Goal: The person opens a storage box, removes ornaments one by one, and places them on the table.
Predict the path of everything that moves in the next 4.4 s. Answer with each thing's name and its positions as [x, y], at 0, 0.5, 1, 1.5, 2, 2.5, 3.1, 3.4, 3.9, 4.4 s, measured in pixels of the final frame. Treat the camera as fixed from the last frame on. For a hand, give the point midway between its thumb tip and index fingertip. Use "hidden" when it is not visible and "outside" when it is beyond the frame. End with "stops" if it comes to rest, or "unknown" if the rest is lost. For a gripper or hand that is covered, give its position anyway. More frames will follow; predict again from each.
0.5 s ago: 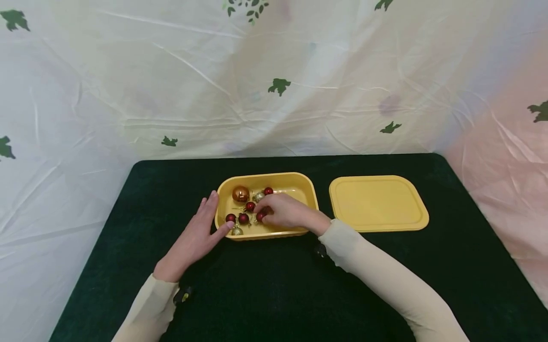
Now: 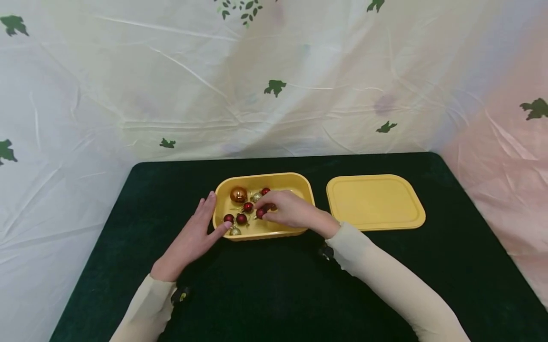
small red ornament: [261, 213] [274, 209] [294, 213] [318, 216] [337, 222] [356, 228] [368, 234] [369, 237] [369, 240] [368, 241]
right hand: [259, 213] [273, 208] [294, 212] [318, 216] [336, 222] [356, 227] [368, 234] [369, 237] stops

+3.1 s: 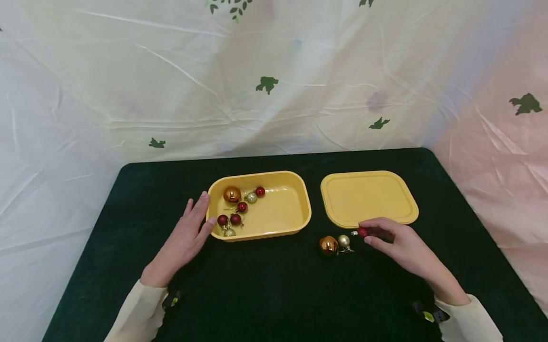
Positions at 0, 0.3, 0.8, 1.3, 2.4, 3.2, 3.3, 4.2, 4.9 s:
right hand: [363, 231] [364, 235] [365, 237] [363, 238] [364, 239] [360, 238] [359, 237] [358, 237] [341, 217]

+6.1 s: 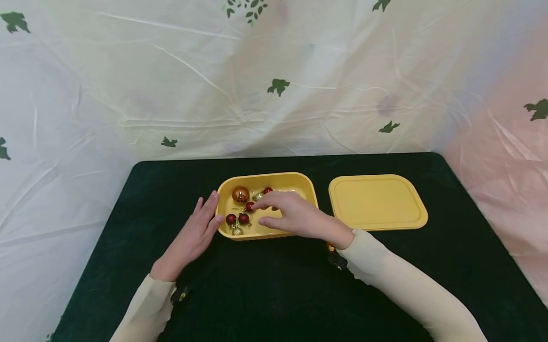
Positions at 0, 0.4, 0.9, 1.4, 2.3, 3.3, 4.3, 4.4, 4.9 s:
small gold ornament: [237, 231] [237, 231] [237, 231] [234, 227] [240, 220] [296, 210] [363, 223] [367, 224] [381, 234]
right hand: [256, 215] [241, 220] [232, 224] [230, 228] [237, 220] [295, 208] [364, 220] [368, 221] [381, 229]

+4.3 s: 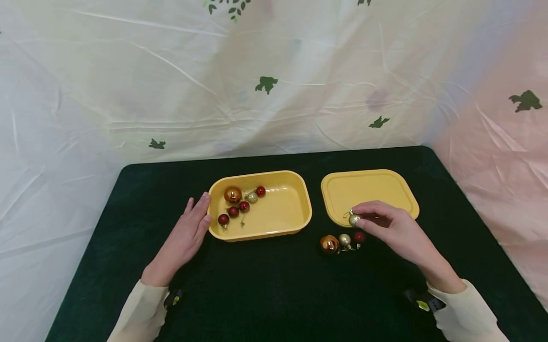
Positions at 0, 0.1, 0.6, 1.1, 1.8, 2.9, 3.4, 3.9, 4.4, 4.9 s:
small gold ornament: [355, 219] [358, 221] [373, 230] [375, 236] stops
right hand: [355, 216] [359, 217] [373, 225] [376, 233] [372, 233] [350, 201] [305, 192] [276, 190] [261, 191] [258, 191]

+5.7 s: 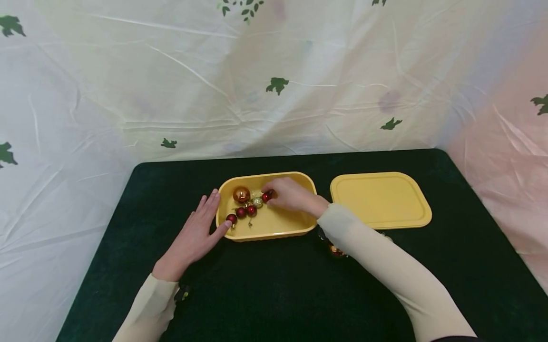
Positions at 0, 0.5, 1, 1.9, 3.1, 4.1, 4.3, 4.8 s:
small red ornament: [267, 197] [266, 195] [274, 188] [297, 187] [340, 193] [389, 208] [395, 211] [410, 224]
right hand: [265, 197] [266, 195] [274, 188] [298, 187] [341, 193] [390, 208] [396, 211] [412, 223]

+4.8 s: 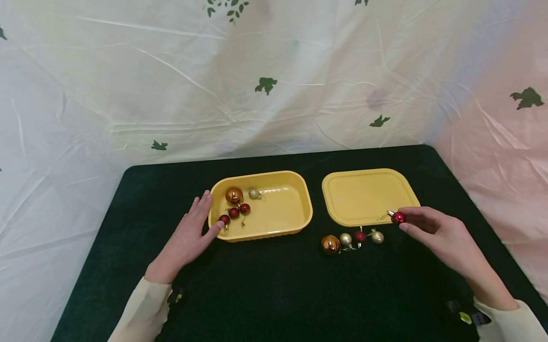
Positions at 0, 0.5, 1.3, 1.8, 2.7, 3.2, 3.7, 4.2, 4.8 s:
small red ornament: [398, 219] [398, 229] [395, 233] stops
right hand: [401, 218] [400, 229] [396, 235] [396, 234] [406, 224] [389, 215] [348, 213] [298, 211] [256, 207]

